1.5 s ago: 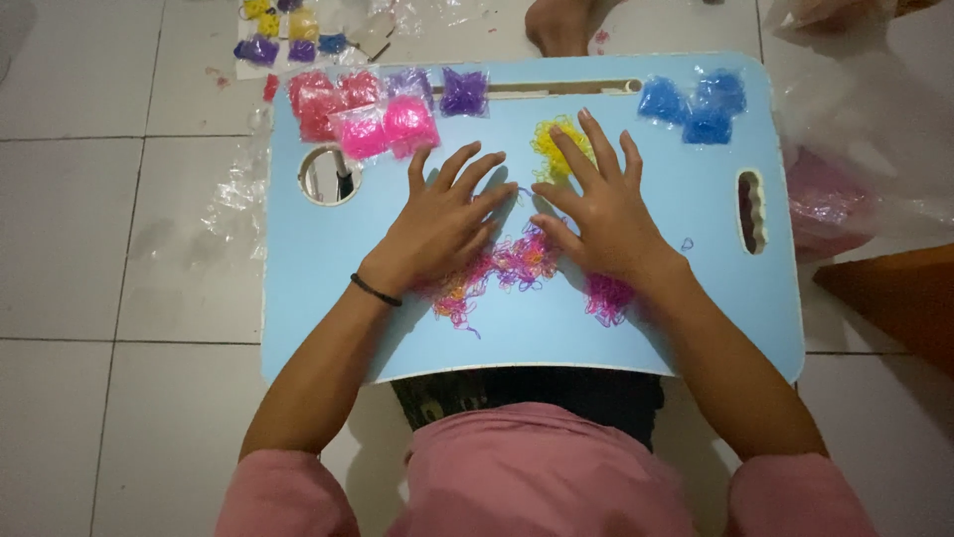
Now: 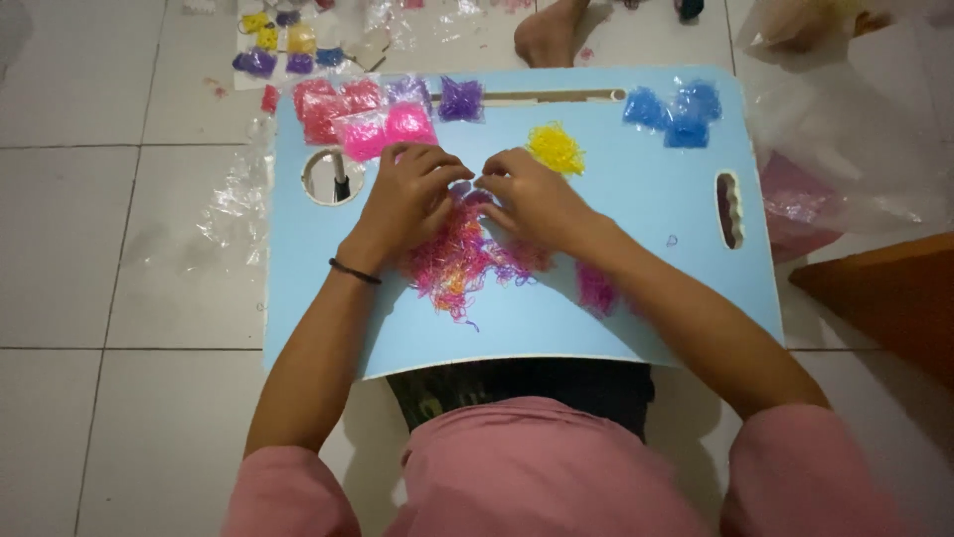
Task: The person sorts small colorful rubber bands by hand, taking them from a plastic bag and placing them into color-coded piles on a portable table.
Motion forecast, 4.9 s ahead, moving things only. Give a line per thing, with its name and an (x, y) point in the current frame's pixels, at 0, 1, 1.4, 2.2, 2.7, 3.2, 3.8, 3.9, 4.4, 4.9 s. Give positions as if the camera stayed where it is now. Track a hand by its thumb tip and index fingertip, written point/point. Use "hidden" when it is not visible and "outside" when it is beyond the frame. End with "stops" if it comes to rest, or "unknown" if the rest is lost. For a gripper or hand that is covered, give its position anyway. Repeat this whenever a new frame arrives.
left hand: (448, 194)/(468, 175) (485, 228)/(489, 224) (487, 224)/(487, 215) (488, 220)/(494, 214) (503, 233)/(511, 228) (484, 202)/(499, 193) (471, 210)/(484, 201) (463, 203)/(481, 198) (466, 205)/(477, 208) (456, 201)/(459, 204)
right hand: (485, 206)/(483, 187) (513, 227)/(512, 219) (522, 228)/(523, 219) (523, 228)/(522, 220) (531, 217)/(531, 215) (536, 213)/(535, 207) (522, 224)/(512, 217) (523, 218)/(508, 202) (523, 215)/(503, 200) (510, 220)/(511, 207)

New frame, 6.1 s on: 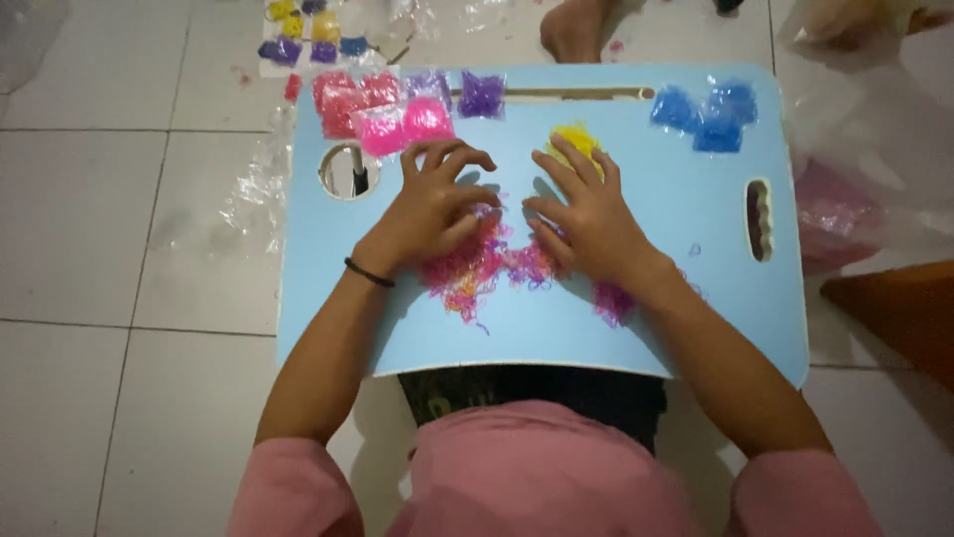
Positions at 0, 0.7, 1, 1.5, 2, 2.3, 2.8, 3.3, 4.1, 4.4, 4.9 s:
small yellow rubber band: hidden hidden (516, 213) (538, 204) (533, 198) (539, 198) (537, 204) (547, 193) (538, 178) (548, 160) hidden
left hand: (473, 215)/(493, 209) (494, 196)/(491, 193) (511, 210)/(509, 207) (491, 201)/(505, 195) (497, 232)/(518, 219) (491, 226)/(504, 213) (508, 235)/(537, 217) (516, 250)/(551, 230) (482, 206)/(506, 194) (483, 207)/(505, 194) (493, 222)/(518, 204)
right hand: (531, 217)/(525, 207) (528, 207)/(525, 197) (516, 218)/(515, 212) (546, 196)/(555, 194) (545, 200)/(537, 197) (576, 189)/(563, 186) (571, 211)/(544, 198) (582, 205)/(551, 190) (578, 199)/(542, 173) (585, 189)/(547, 158) (592, 201)/(558, 191)

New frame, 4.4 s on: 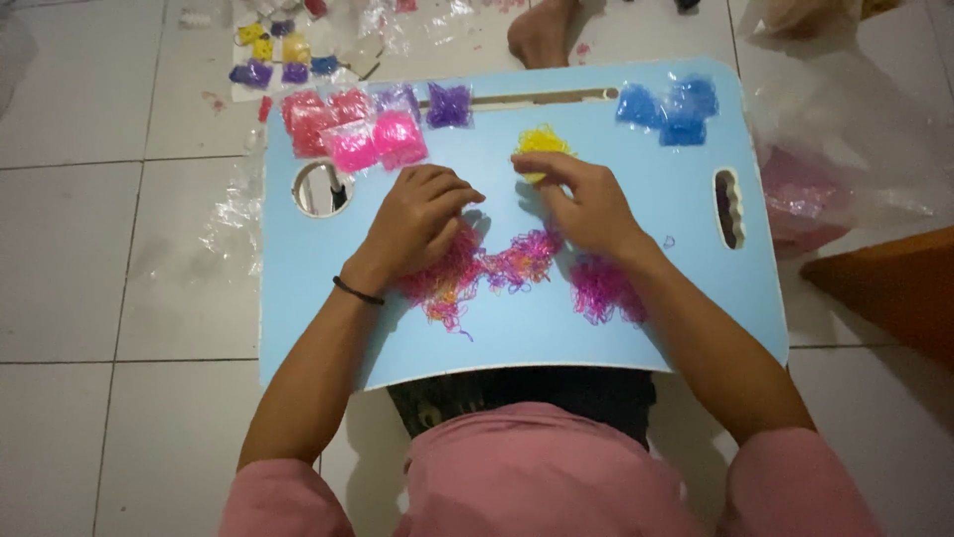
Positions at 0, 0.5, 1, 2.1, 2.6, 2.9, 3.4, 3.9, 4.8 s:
small yellow rubber band: hidden hidden hidden hidden (522, 240) (519, 233) (520, 230) (531, 204) hidden
left hand: (457, 212)/(478, 198) (468, 226)/(492, 207) (476, 242)/(482, 230) (517, 255)/(526, 245) (514, 240)/(517, 238) (507, 237)/(513, 233) (514, 233)/(518, 225) (498, 215)/(499, 213) (494, 238)/(520, 236)
right hand: (557, 187)/(517, 159) (565, 198)/(531, 191) (519, 259)/(511, 237) (540, 257)/(535, 244) (530, 246)/(530, 240) (535, 231)/(530, 232) (531, 226)/(521, 226) (540, 202)/(539, 198) (551, 229)/(549, 223)

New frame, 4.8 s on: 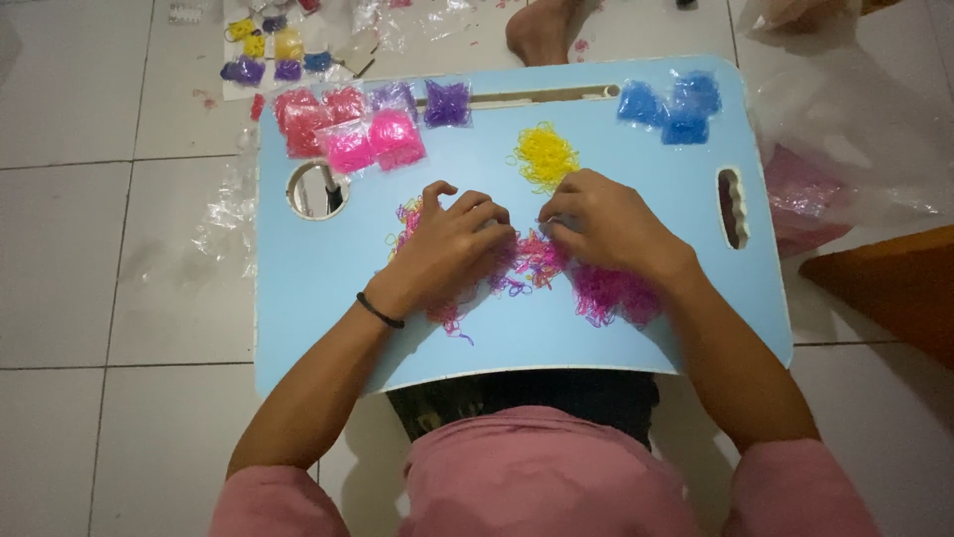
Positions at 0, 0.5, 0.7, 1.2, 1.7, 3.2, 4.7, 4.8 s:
left hand: (495, 238)/(522, 236) (497, 243)/(521, 238) (500, 242)/(520, 233) (506, 239)/(516, 233) (517, 240)/(516, 233) stops
right hand: (552, 228)/(550, 223) (550, 234)/(540, 225) (547, 235)/(543, 225) (545, 234)/(547, 228) (535, 231)/(536, 230) (564, 213)/(567, 215) (570, 225)/(563, 221) (568, 222)/(563, 220)

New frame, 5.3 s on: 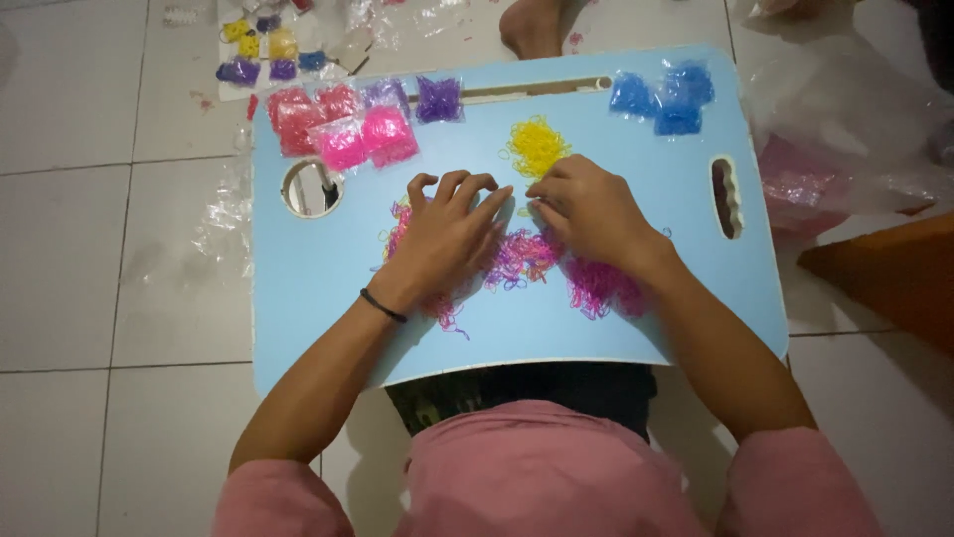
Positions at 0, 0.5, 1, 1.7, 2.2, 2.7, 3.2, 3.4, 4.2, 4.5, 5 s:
left hand: (495, 221)/(512, 191) (492, 234)/(513, 212) (495, 240)/(524, 230) (498, 235)/(521, 226) (494, 227)/(512, 211) (527, 302)/(537, 308) (614, 475)/(648, 478) (608, 473)/(643, 466) (504, 191)/(505, 179) (516, 214)/(517, 208) (506, 219)/(503, 215)
right hand: (537, 207)/(533, 195) (554, 208)/(537, 203) (540, 230)/(537, 224) (553, 237)/(550, 232) (536, 229)/(533, 226) (543, 214)/(540, 206) (536, 210)/(539, 207) (536, 211)/(537, 206) (538, 213)/(536, 210) (537, 210)/(527, 201) (545, 208)/(537, 200)

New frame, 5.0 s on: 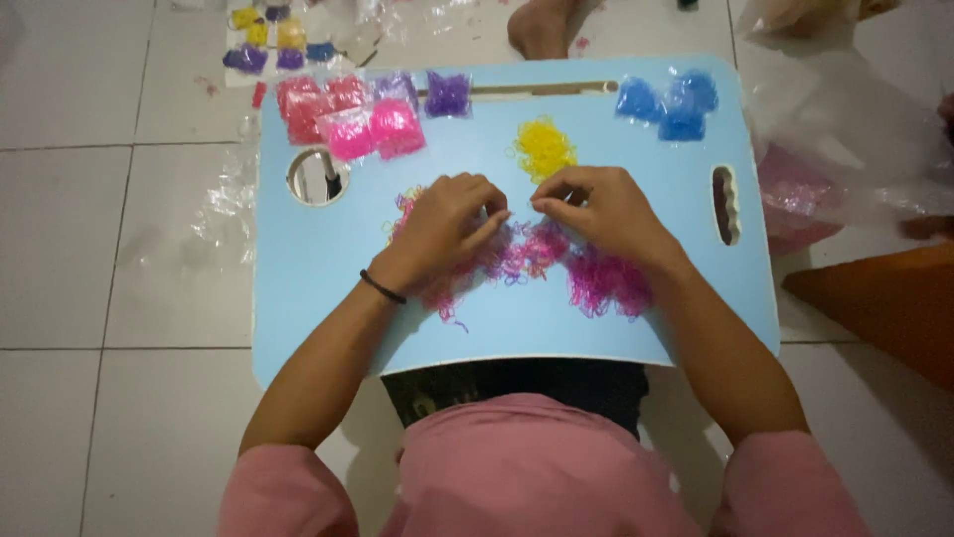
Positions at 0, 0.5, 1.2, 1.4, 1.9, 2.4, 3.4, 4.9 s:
small yellow rubber band: (532, 204) (528, 214) (530, 206) (529, 205) (529, 209) (531, 205) (516, 207) (555, 161)
left hand: (505, 215)/(503, 211) (506, 232)/(516, 218) (507, 230)/(514, 224) (517, 230)/(519, 225) (507, 226)/(503, 222) (494, 205)/(499, 203) (515, 210)/(523, 201) (518, 239)/(532, 222)
right hand: (544, 205)/(536, 197) (543, 223)/(532, 214) (542, 214)/(532, 205) (540, 212)/(532, 203) (540, 214)/(532, 206) (540, 209)/(535, 201) (525, 204)/(523, 209) (564, 167)/(555, 152)

